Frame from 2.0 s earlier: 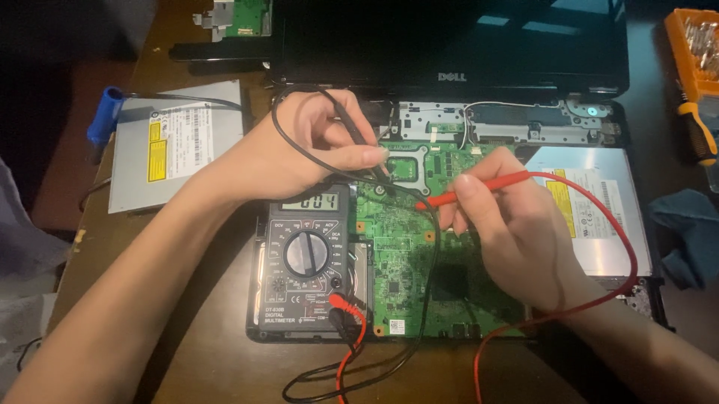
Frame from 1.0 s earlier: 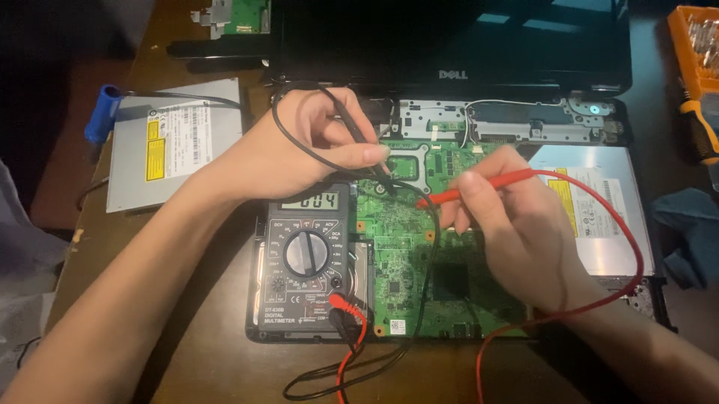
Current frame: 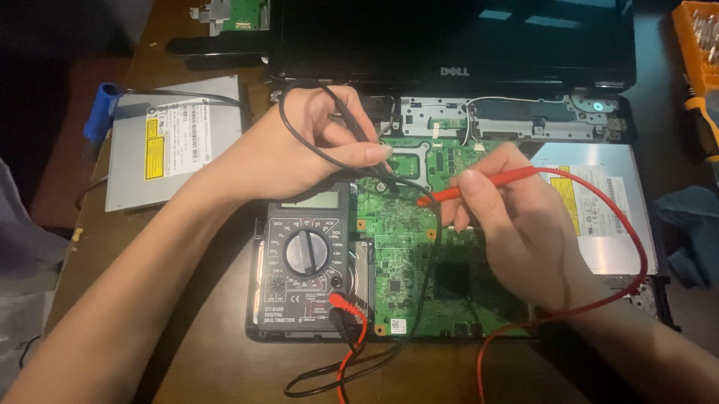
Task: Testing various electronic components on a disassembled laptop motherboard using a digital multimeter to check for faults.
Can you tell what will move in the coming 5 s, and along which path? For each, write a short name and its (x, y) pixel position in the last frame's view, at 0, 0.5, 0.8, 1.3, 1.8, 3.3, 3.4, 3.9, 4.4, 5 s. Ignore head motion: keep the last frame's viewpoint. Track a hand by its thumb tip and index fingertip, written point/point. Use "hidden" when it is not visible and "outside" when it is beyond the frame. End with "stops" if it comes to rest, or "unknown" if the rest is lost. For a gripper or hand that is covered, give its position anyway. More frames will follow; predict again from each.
left hand: (380, 159)/(371, 150) (381, 157)/(370, 150) (380, 160)/(371, 152) (383, 161)/(370, 153) (377, 158)/(369, 153) (381, 156)/(372, 149) (379, 156)/(371, 151) (381, 157)/(373, 152) (382, 153)/(373, 155) (377, 144)/(373, 150)

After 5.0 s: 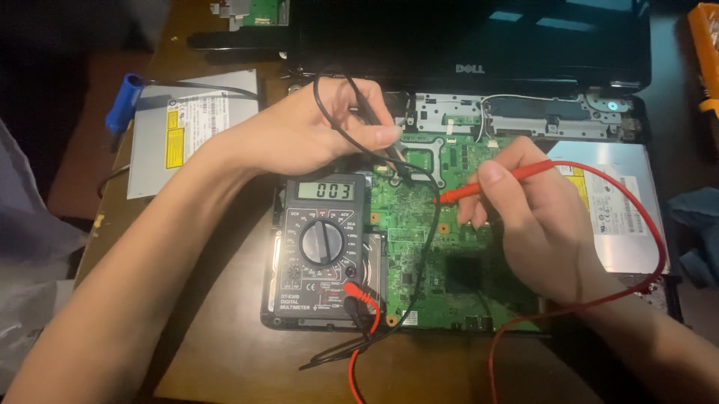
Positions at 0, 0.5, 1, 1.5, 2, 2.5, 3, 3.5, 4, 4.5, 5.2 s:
red multimeter probe: (495, 181) (496, 181) (499, 177) (481, 189) (479, 191) (479, 193) (478, 192) (477, 192) (477, 192) (478, 193) (484, 184)
left hand: (394, 137)/(388, 143) (394, 136)/(391, 145) (387, 125)/(383, 129) (388, 148)/(383, 138) (387, 151)/(385, 136) (389, 150)/(386, 138) stops
right hand: (490, 172)/(482, 188) (489, 171)/(481, 189) (495, 168)/(486, 181) (474, 186)/(461, 195) (472, 190)/(461, 204) (469, 192)/(461, 215) (466, 193)/(459, 203) (468, 195)/(459, 213) (467, 195)/(460, 202) (467, 195)/(462, 203) (479, 178)/(472, 192)

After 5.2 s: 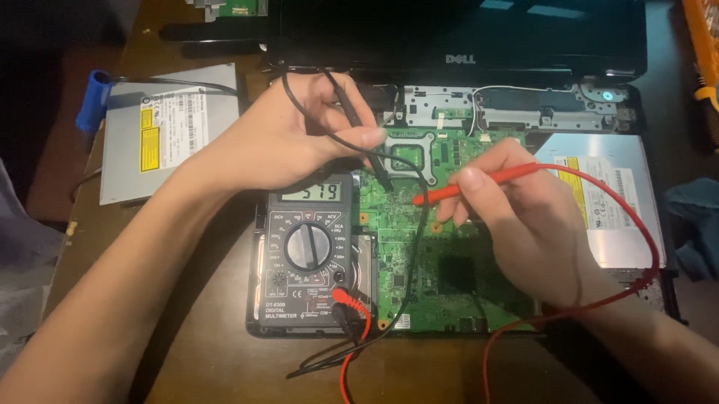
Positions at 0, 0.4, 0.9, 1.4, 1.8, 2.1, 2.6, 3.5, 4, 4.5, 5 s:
red multimeter probe: (475, 183) (471, 189) (470, 190) (465, 195) (448, 198) stops
black multimeter probe: (358, 127) (359, 130) (357, 129) (347, 119) (332, 113) (333, 116) (333, 115) (333, 114) (331, 113) (333, 115) (321, 102)
left hand: (375, 145)/(372, 133) (378, 147)/(374, 139) (376, 151)/(373, 139) (364, 127)/(363, 123) (352, 128)/(350, 122) (354, 135)/(352, 121) (353, 133)/(351, 122) (353, 134)/(348, 122) (352, 132)/(347, 121) (354, 132)/(347, 120) (340, 117)/(338, 103)
right hand: (470, 177)/(462, 192) (462, 190)/(450, 223) (458, 191)/(451, 207) (458, 200)/(445, 205) (439, 208)/(429, 196) (440, 208)/(429, 199) (439, 208)/(429, 201) (439, 207)/(431, 202) (440, 208)/(429, 204) (435, 209)/(429, 201) (438, 213)/(422, 200)

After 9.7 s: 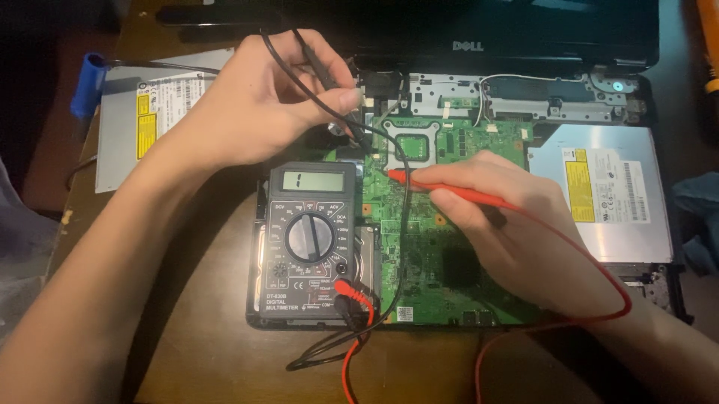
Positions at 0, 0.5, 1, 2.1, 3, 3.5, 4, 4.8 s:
red multimeter probe: (446, 189) (446, 189) (446, 189) (446, 189) (445, 190) (445, 190) (445, 190) (560, 126)
right hand: (439, 199)/(420, 185) (441, 199)/(421, 185) (442, 199)/(420, 185) (442, 200)/(420, 185) (442, 201)/(419, 187) (442, 199)/(420, 185) (440, 200)/(419, 184) (565, 127)/(535, 129)

